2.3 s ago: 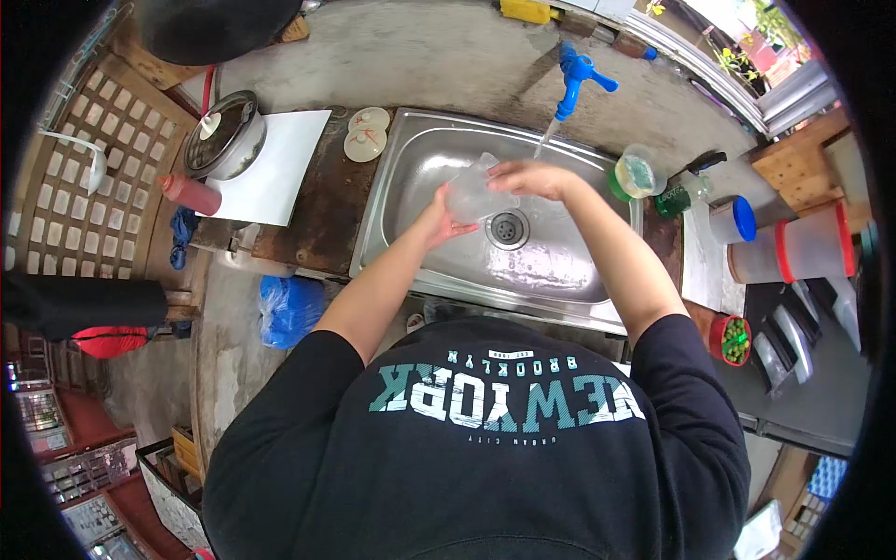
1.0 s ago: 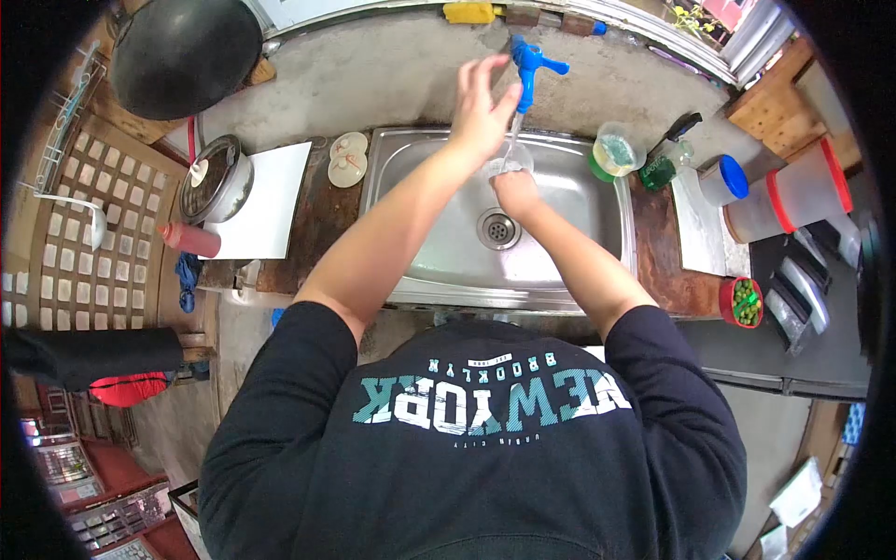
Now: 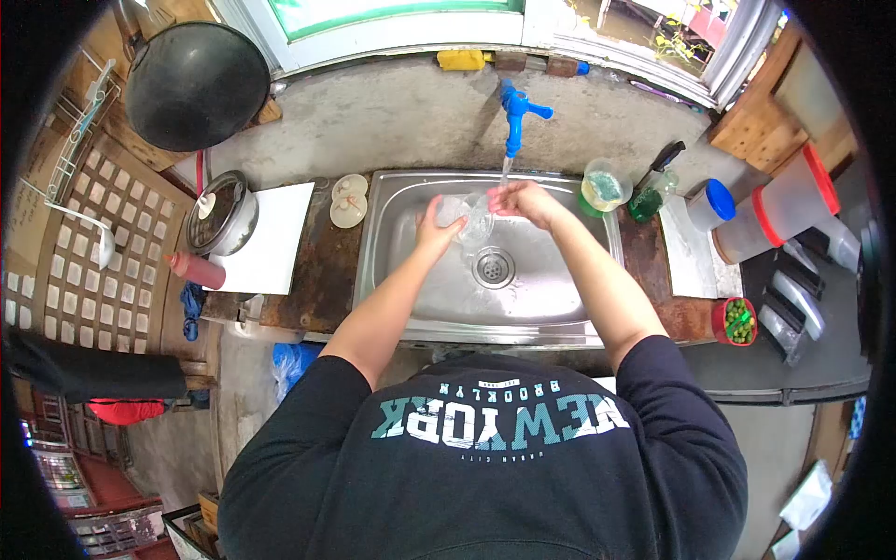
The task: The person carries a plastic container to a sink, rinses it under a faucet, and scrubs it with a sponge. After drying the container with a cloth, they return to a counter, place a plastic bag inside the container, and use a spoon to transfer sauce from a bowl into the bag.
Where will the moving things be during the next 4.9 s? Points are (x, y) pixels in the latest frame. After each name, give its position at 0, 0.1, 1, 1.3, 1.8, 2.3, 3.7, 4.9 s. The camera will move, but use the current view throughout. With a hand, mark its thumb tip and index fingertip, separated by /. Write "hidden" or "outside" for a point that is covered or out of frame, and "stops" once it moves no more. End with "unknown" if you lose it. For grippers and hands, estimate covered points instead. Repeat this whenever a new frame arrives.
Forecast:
clear round plastic container: (463, 217) (466, 221) (445, 229) (462, 255) (554, 256) (553, 251) hidden outside
left hand: (466, 222)/(437, 196) (465, 227)/(440, 203) (446, 276)/(462, 245) (440, 279)/(470, 276) (451, 255)/(461, 211) (487, 261)/(500, 255) outside outside
right hand: (508, 206)/(489, 195) (517, 186)/(501, 178) (462, 253)/(487, 212) (459, 284)/(462, 208) (536, 273)/(564, 235) (551, 271)/(560, 222) (343, 462)/(329, 421) outside

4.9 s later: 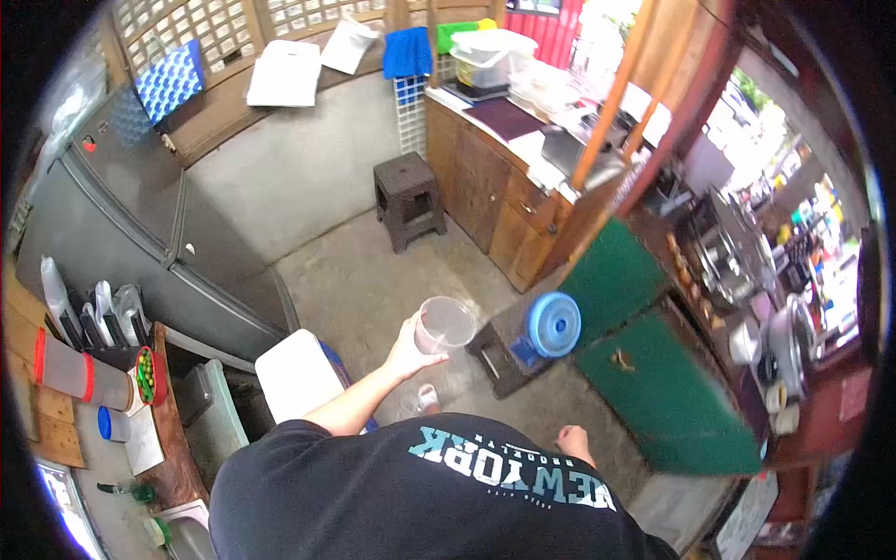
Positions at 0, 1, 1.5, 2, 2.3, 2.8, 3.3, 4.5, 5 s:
clear round plastic container: (444, 325) (284, 176) (295, 129) (321, 93) (329, 79) (329, 61) (323, 62) stops
blue cloth: (407, 53) (407, 53) (408, 50) (399, 30) (398, 7) (348, 49) (341, 51) stops
left hand: (446, 359)/(423, 310) (272, 182)/(291, 179) (281, 131)/(296, 131) (315, 91)/(321, 98) (327, 76)/(321, 84) (337, 56)/(323, 62) (335, 57)/(307, 68) (328, 56)/(310, 65) (330, 55)/(314, 67)
right hand: (557, 441)/(558, 439) (396, 100)/(394, 104) (384, 61)/(401, 59) (405, 6)/(404, 9) outside (348, 58)/(340, 50) (339, 54)/(335, 46) stops

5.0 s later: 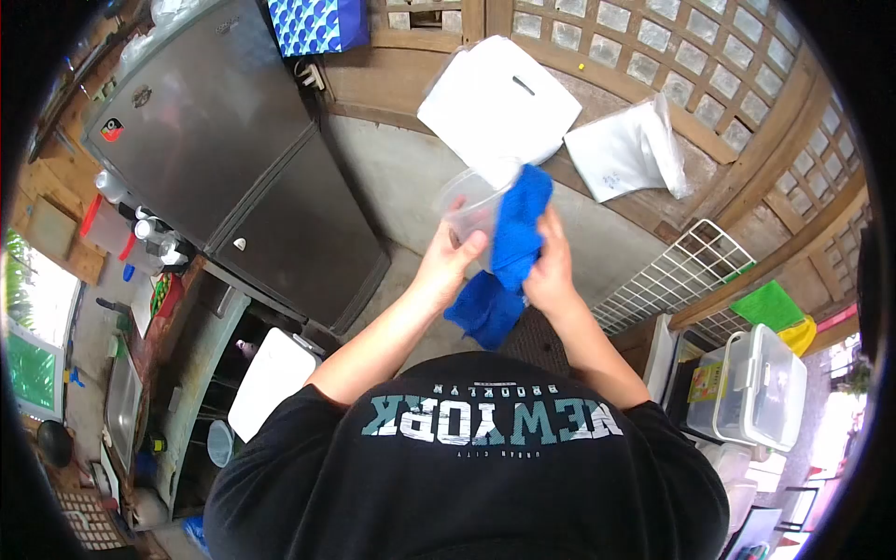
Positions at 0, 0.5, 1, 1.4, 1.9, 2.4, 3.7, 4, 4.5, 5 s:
clear round plastic container: (475, 204) (483, 215) (481, 241) (486, 275) (484, 262) (487, 265) (453, 243) (465, 264) (511, 287) (521, 298)
blue cloth: (511, 245) (501, 283) (459, 303) (466, 292) (463, 301) (465, 304) (534, 261) (483, 286) (499, 349) (508, 339)
left hand: (478, 229)/(465, 196) (507, 253)/(447, 191) (468, 288)/(480, 210) (467, 227)/(472, 214) (461, 235)/(483, 209) (473, 250)/(477, 216) (401, 214)/(428, 206) (424, 219)/(455, 217) (481, 256)/(493, 238) (491, 297)/(500, 253)
right hand: (510, 242)/(518, 202) (520, 225)/(489, 216) (489, 306)/(482, 276) (483, 329)/(482, 295) (474, 319)/(471, 300) (480, 302)/(473, 284) (576, 274)/(548, 231) (516, 300)/(500, 287) (472, 288)/(461, 273) (488, 291)/(486, 266)

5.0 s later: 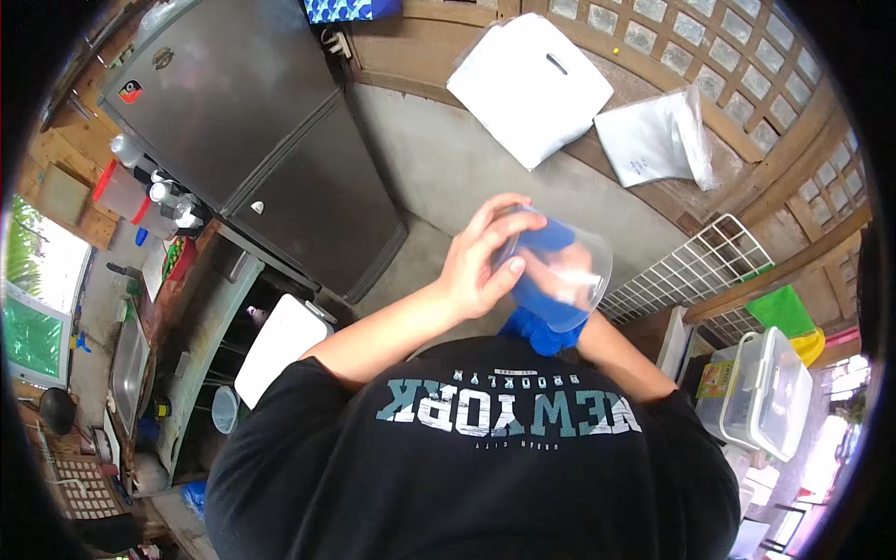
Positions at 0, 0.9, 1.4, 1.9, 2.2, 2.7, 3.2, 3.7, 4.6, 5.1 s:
clear round plastic container: (554, 266) (555, 264) (560, 277) (567, 269) (570, 275) (559, 276) (559, 275) (550, 265) (535, 233) (563, 215)
blue cloth: (546, 301) (561, 298) (562, 314) (567, 297) (553, 286) (562, 336) (548, 306) (563, 306) (575, 245) (542, 240)
left hand: (525, 262)/(535, 220) (535, 267)/(527, 197) (549, 288)/(556, 220) (547, 282)/(541, 211) (538, 264)/(551, 209) (522, 250)/(544, 217) (524, 238)/(548, 221) (530, 238)/(537, 211) (520, 242)/(511, 198) (530, 222)/(524, 188)
right hand: (517, 260)/(515, 235) (530, 263)/(525, 244) (529, 299)/(514, 267) (552, 276)/(542, 249) (534, 277)/(532, 253) (519, 281)/(512, 267) (526, 291)/(520, 266) (557, 302)/(532, 279) (557, 282)/(552, 236) (560, 217)/(568, 208)

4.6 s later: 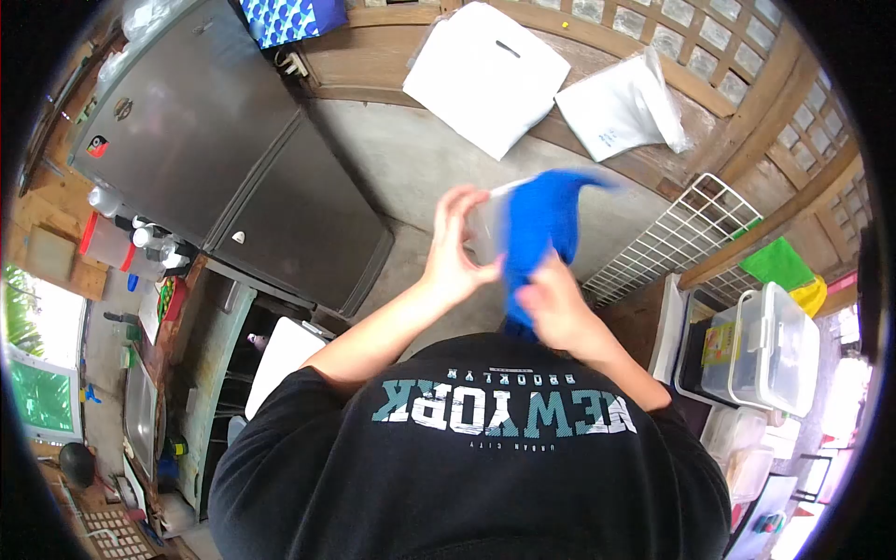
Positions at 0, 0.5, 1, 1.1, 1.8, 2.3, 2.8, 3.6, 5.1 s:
clear round plastic container: (501, 224) (525, 202) (556, 173) (559, 180) (460, 215) (440, 222) (447, 227) (496, 227) (301, 342)
blue cloth: (540, 231) (508, 231) (558, 253) (560, 260) (696, 216) (693, 212) (747, 159) (687, 222) (687, 222)
left hand: (488, 236)/(472, 193) (492, 215)/(482, 181) (491, 176)/(506, 159) (494, 179)/(516, 171) (404, 209)/(442, 203) (387, 220)/(421, 211) (393, 224)/(427, 216) (444, 209)/(473, 209) (265, 365)/(294, 318)
right hand: (525, 273)/(514, 226) (522, 205)/(530, 194) (541, 211)/(542, 186) (569, 202)/(557, 184) (705, 158)/(694, 157) (734, 126)/(729, 132) (787, 123)/(791, 133) (689, 270)/(687, 267) (399, 359)/(359, 287)

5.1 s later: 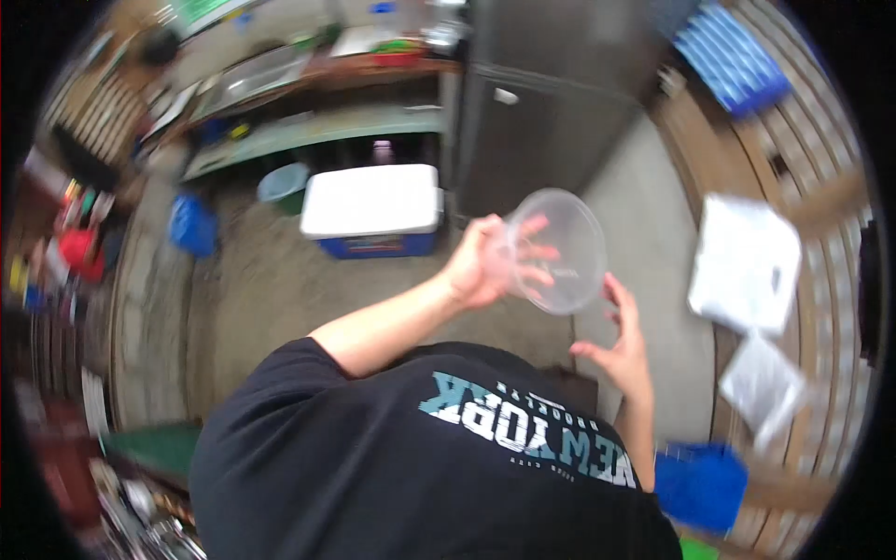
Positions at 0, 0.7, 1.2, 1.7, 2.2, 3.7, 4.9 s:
clear round plastic container: (546, 252) (188, 254) (123, 354) (224, 551) (241, 559) stops
left hand: (493, 218)/(542, 224) (208, 281)/(184, 267) (136, 338)/(130, 365) (206, 531)/(230, 547) (187, 487)/(190, 491) (167, 469)/(172, 469) (205, 430)/(212, 426)
right hand: (573, 353)/(611, 283) (213, 265)/(201, 227) (147, 280)/(138, 286) (133, 368)/(134, 380) (151, 393)/(155, 400) (136, 447)/(140, 448) (136, 423)/(139, 420)

